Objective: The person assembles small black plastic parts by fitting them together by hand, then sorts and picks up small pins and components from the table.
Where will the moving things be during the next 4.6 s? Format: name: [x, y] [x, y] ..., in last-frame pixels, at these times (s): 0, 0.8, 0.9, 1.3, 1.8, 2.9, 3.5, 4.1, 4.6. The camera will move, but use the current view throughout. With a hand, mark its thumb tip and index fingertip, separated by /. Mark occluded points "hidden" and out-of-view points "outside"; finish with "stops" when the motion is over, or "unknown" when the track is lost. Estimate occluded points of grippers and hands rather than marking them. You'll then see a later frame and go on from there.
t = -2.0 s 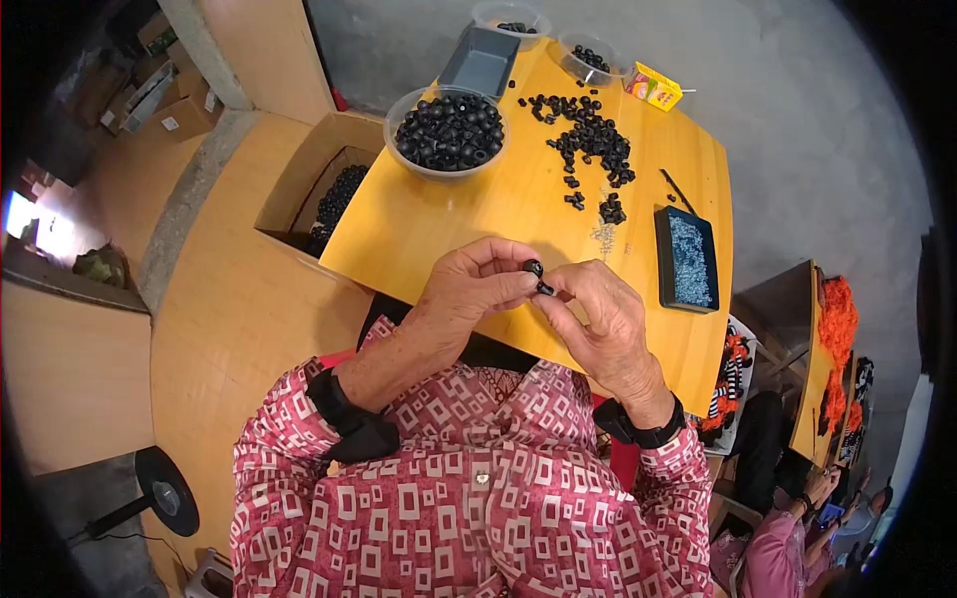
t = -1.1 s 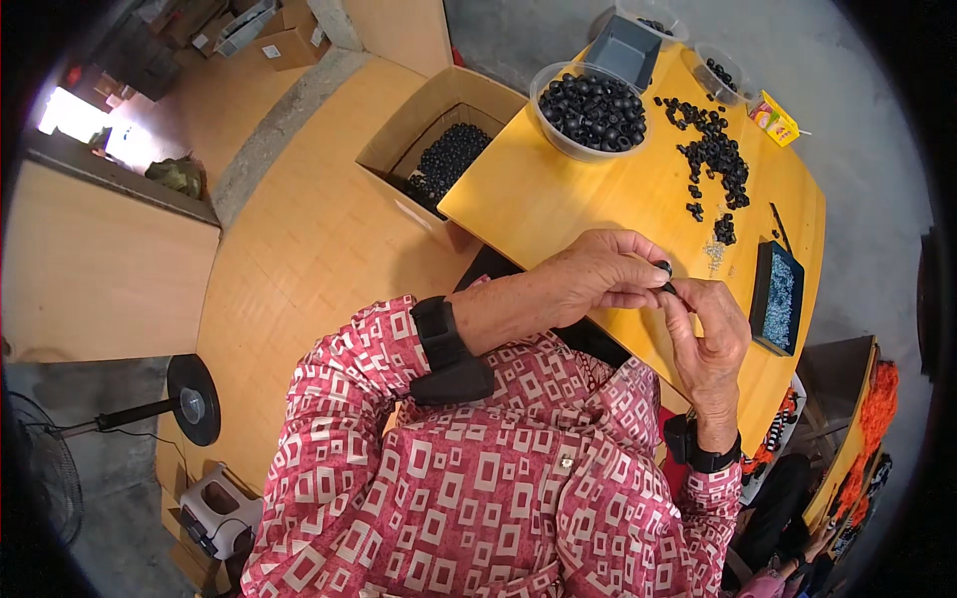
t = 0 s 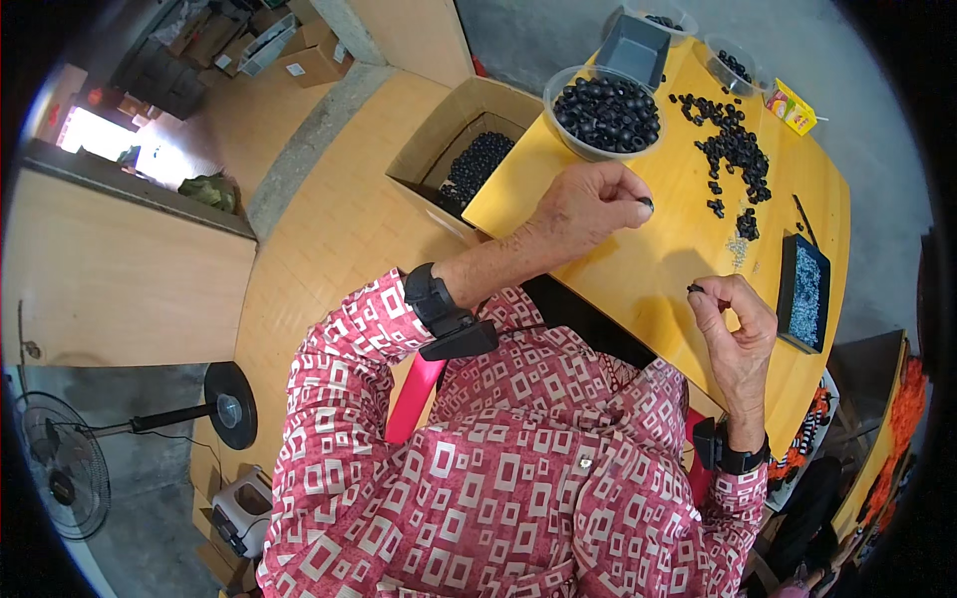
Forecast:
round black plastic shell: [644, 203] [656, 211] [657, 215] [643, 254] [648, 197] [707, 310] [706, 306] [698, 300] [698, 306]
small black plastic plunger: [695, 289] [688, 292] [687, 292] [690, 297] [695, 303] [735, 315] [716, 328] [706, 322] [716, 324]
left hand: [642, 211]/[641, 200] [646, 207]/[654, 206] [647, 212]/[654, 209] [636, 265]/[642, 251] [646, 205]/[648, 195] [700, 309]/[708, 300] [701, 313]/[708, 301] [696, 317]/[700, 298] [693, 319]/[702, 301]

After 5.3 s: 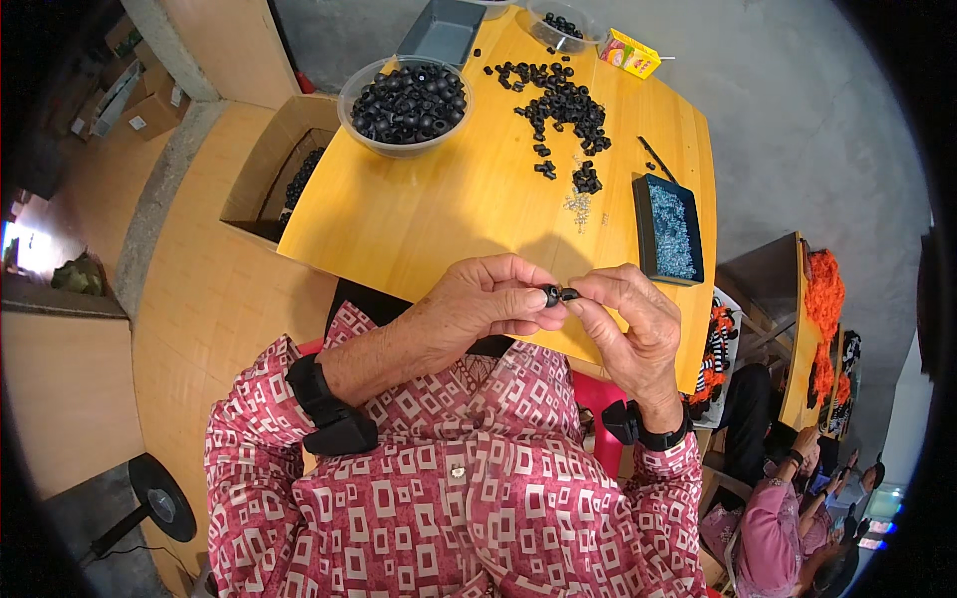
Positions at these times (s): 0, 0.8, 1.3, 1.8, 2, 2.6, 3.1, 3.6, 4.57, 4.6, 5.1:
small black plastic plunger: [568, 295] [560, 299] [567, 300] [562, 298] [558, 297] [556, 294] [551, 282] stops
left hand: [538, 293]/[548, 288] [538, 302]/[549, 295] [541, 303]/[552, 293] [541, 306]/[550, 295] [539, 307]/[548, 294] [537, 302]/[549, 289] [537, 295]/[548, 282] [535, 290]/[546, 279] [538, 291]/[547, 277] [539, 291]/[548, 275] [534, 275]/[542, 266]
right hand: [575, 304]/[580, 287] [575, 309]/[570, 289] [577, 307]/[574, 290] [571, 311]/[572, 292] [569, 311]/[571, 292] [562, 307]/[563, 285] [551, 309]/[560, 272] [544, 310]/[560, 260] [544, 302]/[565, 276] [547, 301]/[568, 277] [546, 297]/[570, 293]

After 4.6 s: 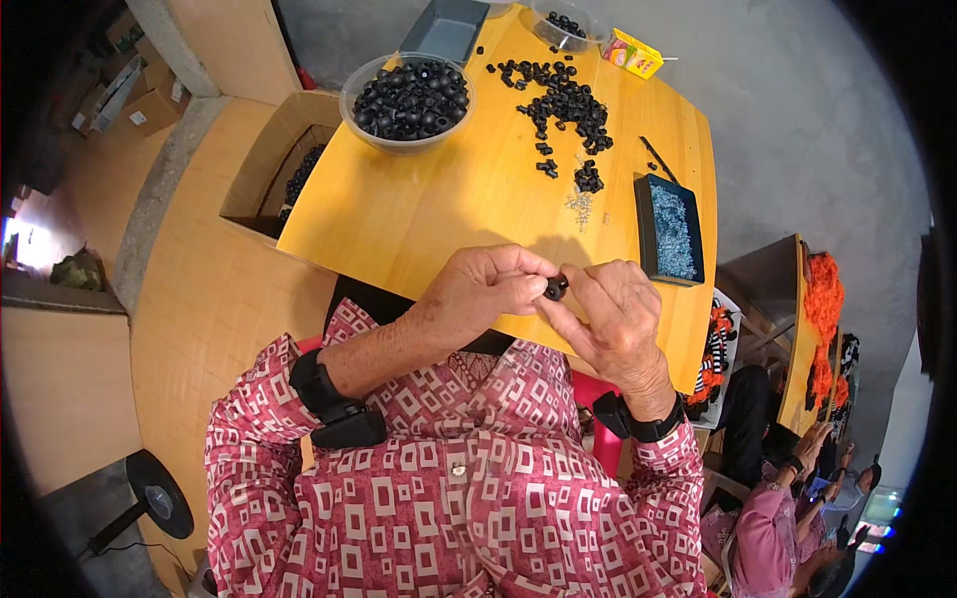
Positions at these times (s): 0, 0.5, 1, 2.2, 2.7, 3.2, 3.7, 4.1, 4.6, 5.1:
small black plastic plunger: [561, 281] [559, 281] [559, 265] [580, 279] stops
left hand: [541, 289]/[550, 274] [537, 274]/[544, 265] [547, 269]/[554, 260] [561, 274]/[566, 248] [557, 282]/[561, 245] [557, 291]/[565, 252] [561, 292]/[572, 253] [561, 296]/[571, 259] [561, 287]/[566, 263] [563, 285]/[568, 267]
right hand: [550, 299]/[571, 276] [548, 296]/[572, 292] [548, 283]/[571, 282] [562, 293]/[589, 278] [564, 297]/[592, 280] [560, 306]/[583, 280] [579, 299]/[580, 286] [575, 303]/[583, 283] [563, 307]/[583, 267] [566, 295]/[588, 265]

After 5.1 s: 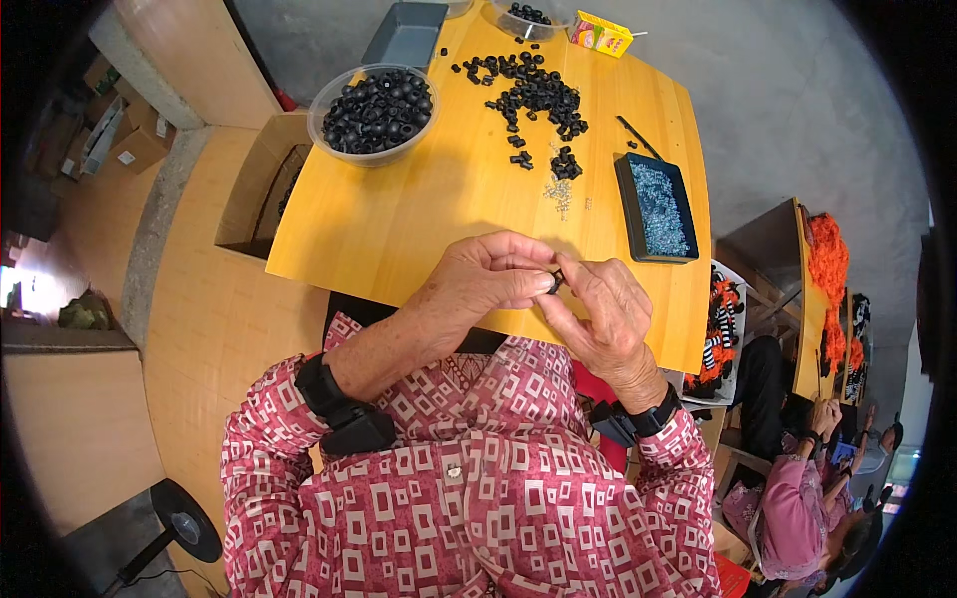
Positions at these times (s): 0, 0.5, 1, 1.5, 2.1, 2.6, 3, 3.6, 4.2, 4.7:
round black plastic shell: [555, 281] [551, 271] [551, 272] [525, 274] [522, 270] [519, 263] [519, 259] [513, 226] stops
small black plastic plunger: [559, 275] [559, 264] [558, 266] [566, 187] hidden hidden hidden hidden hidden hidden
small black plastic plunger: hidden hidden hidden hidden [574, 179] [572, 184] [571, 185] [523, 248] [545, 232] [537, 228]
left hand: [543, 279]/[549, 259] [546, 277]/[552, 274] [544, 274]/[550, 269] [520, 281]/[527, 278] [512, 269]/[521, 264] [510, 263]/[519, 256] [510, 260]/[519, 253] [507, 236]/[508, 216] [510, 235]/[515, 223] [507, 222]/[513, 219]
right hand: [549, 288]/[566, 256] [540, 290]/[559, 246] [550, 283]/[571, 263] [596, 249]/[606, 230] [576, 184]/[580, 177] [585, 183]/[582, 178] [589, 183]/[587, 175] [530, 257]/[531, 244] [546, 253]/[557, 251] [545, 238]/[547, 234]

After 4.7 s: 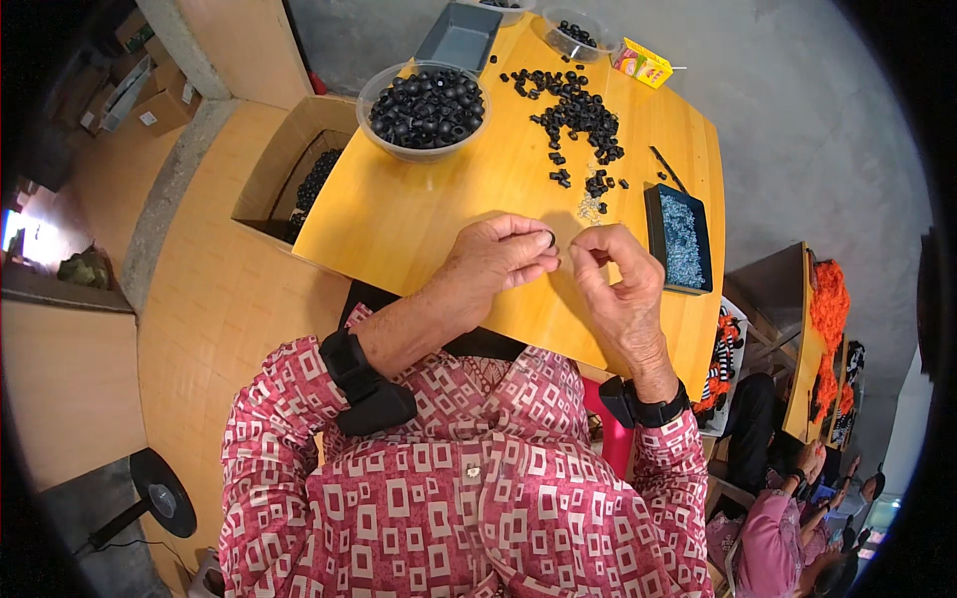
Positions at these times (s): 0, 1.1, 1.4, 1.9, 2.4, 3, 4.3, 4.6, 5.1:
round black plastic shell: [549, 238] [551, 215] [560, 266] [557, 272] [550, 268] [558, 281] [554, 273] [557, 279] [565, 302]
small black plastic plunger: [573, 245] [582, 247] [592, 268] [590, 275] [589, 281] [598, 287] [566, 293] [578, 291] [585, 300]
left hand: [543, 236]/[547, 233] [541, 214]/[549, 212] [551, 265]/[560, 257] [550, 273]/[559, 266] [543, 270]/[550, 262] [551, 290]/[562, 278] [551, 287]/[554, 269] [552, 289]/[559, 276] [556, 310]/[570, 296]
right hand: [578, 256]/[582, 253] [577, 263]/[581, 244] [593, 285]/[597, 262] [601, 290]/[598, 275] [596, 292]/[596, 267] [593, 298]/[604, 288] [563, 307]/[575, 291] [579, 303]/[589, 289] [590, 310]/[597, 294]

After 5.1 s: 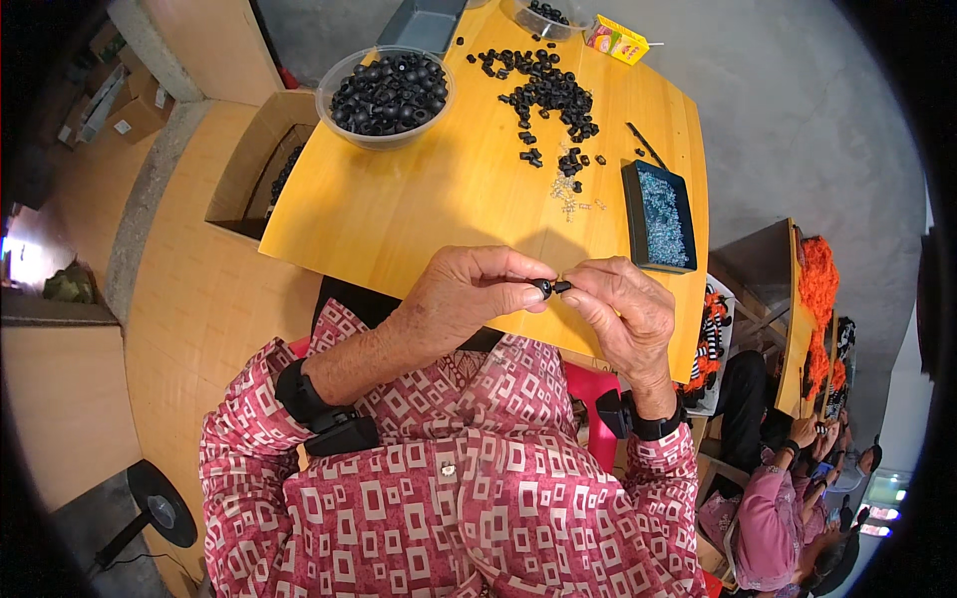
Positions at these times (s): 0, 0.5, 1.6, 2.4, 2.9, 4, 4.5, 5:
right hand: [568, 296]/[575, 279] [568, 297]/[574, 280] [569, 302]/[576, 286] [553, 304]/[563, 284] [537, 304]/[548, 274] [557, 297]/[559, 273] [566, 297]/[573, 279] [566, 299]/[570, 280]

